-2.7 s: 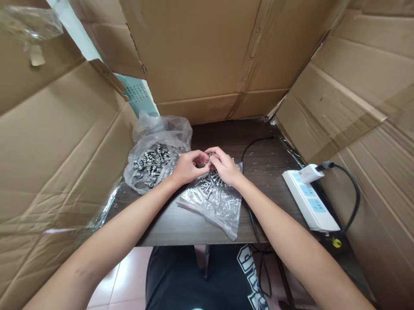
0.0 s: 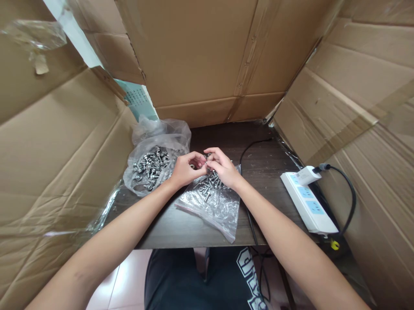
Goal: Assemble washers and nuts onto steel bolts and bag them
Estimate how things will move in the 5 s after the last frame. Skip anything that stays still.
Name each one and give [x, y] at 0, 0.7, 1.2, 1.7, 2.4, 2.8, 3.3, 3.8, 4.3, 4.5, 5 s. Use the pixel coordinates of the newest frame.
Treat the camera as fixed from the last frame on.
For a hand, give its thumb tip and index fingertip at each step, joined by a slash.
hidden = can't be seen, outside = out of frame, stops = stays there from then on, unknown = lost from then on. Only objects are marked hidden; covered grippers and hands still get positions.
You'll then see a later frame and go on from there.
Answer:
steel bolt with washer and nut: [206, 163] [207, 163] [207, 162] [184, 149] hidden hidden hidden hidden hidden hidden hidden
steel bolt: hidden hidden hidden hidden hidden hidden [212, 171] [208, 170] [201, 166] stops
flat steel washer: hidden hidden hidden [189, 174] [189, 174] [189, 175] [189, 176] [191, 177] [200, 161] stops
left hand: [207, 168]/[205, 163] [206, 170]/[206, 166] [208, 169]/[207, 163] [186, 149]/[186, 146] [167, 151]/[166, 152] [188, 174]/[195, 173] [190, 177]/[190, 175] [192, 178]/[190, 176] [200, 161]/[203, 160] [200, 163]/[205, 160] [203, 166]/[208, 160]
right hand: [207, 162]/[203, 154] [207, 163]/[202, 157] [206, 161]/[203, 155] [213, 152]/[209, 150] [211, 164]/[206, 162] [212, 173]/[211, 175] [209, 174]/[209, 175] [208, 173]/[208, 174] [205, 168]/[206, 171] [205, 167]/[207, 171] [208, 165]/[208, 167]

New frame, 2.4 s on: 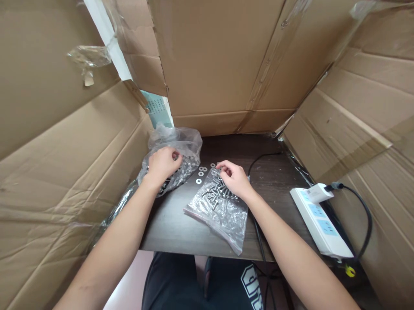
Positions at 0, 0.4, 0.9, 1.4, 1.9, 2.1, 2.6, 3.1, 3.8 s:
steel bolt: hidden hidden [220, 180] [217, 178] [212, 173] [212, 172] [214, 172] [209, 166] [212, 168]
flat steel washer: [199, 181] [199, 181] [198, 182] [200, 183] [210, 169] [211, 170] [213, 170] hidden hidden
left hand: [179, 156]/[179, 157] [198, 180]/[204, 180] [199, 183]/[199, 181] [201, 185]/[199, 182] [211, 169]/[213, 167] [210, 170]/[215, 168] [213, 173]/[218, 169] [208, 166]/[210, 165] [209, 172]/[215, 164]
right hand: [221, 173]/[216, 170] [221, 182]/[220, 183] [218, 182]/[218, 183] [217, 181]/[217, 182] [215, 176]/[216, 179] [215, 175]/[216, 179] [218, 173]/[218, 175] [214, 193]/[209, 197] [214, 200]/[210, 202]

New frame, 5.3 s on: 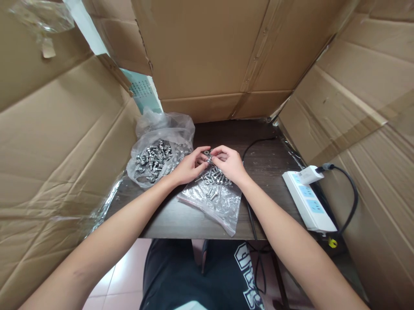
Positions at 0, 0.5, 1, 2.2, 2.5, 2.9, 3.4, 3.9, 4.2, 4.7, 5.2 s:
steel bolt: [210, 158] [210, 157] [209, 154] [206, 157] [207, 157] [208, 157] [208, 155] [208, 153] [205, 150] [202, 148] [208, 153]
left hand: [209, 165]/[211, 150] [210, 163]/[211, 148] [207, 158]/[208, 145] [203, 157]/[206, 155] [202, 158]/[205, 155] [208, 157]/[207, 155] [208, 155]/[207, 153] [208, 155]/[207, 151] [203, 151]/[202, 146] [201, 148]/[200, 144] [208, 150]/[207, 150]
right hand: [212, 158]/[211, 155] [212, 158]/[213, 156] [211, 155]/[209, 151] [211, 159]/[206, 156] [211, 158]/[207, 156] [213, 158]/[206, 156] [209, 155]/[210, 148] [211, 151]/[210, 149] [206, 159]/[208, 159] [210, 155]/[213, 163] [210, 156]/[207, 154]

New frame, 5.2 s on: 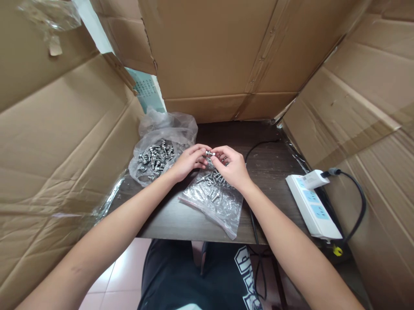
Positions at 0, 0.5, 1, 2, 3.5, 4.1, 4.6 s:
left hand: [211, 151]/[210, 151] [213, 159]/[211, 155] [213, 159]/[211, 154] [208, 157]/[208, 152] [209, 158]/[209, 156] [209, 160]/[210, 159] [210, 161]/[210, 160]
right hand: [212, 157]/[209, 154] [214, 158]/[210, 156] [213, 159]/[211, 149] [212, 161]/[208, 151] [219, 159]/[212, 160] [217, 160]/[211, 160] [216, 160]/[214, 164]

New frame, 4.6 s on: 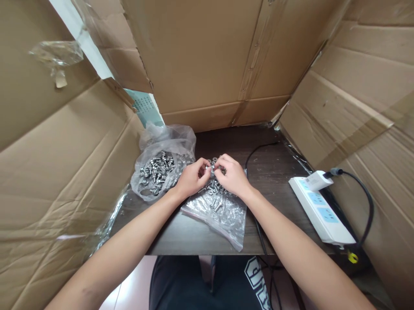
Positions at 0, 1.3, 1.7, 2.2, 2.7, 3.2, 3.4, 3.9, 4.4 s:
right hand: [216, 169]/[215, 173] [218, 170]/[210, 167] [220, 168]/[209, 168] [214, 168]/[208, 164] [215, 162]/[218, 173] [216, 161]/[214, 165] [216, 161]/[218, 174] [216, 162]/[214, 166] [215, 169]/[212, 170]

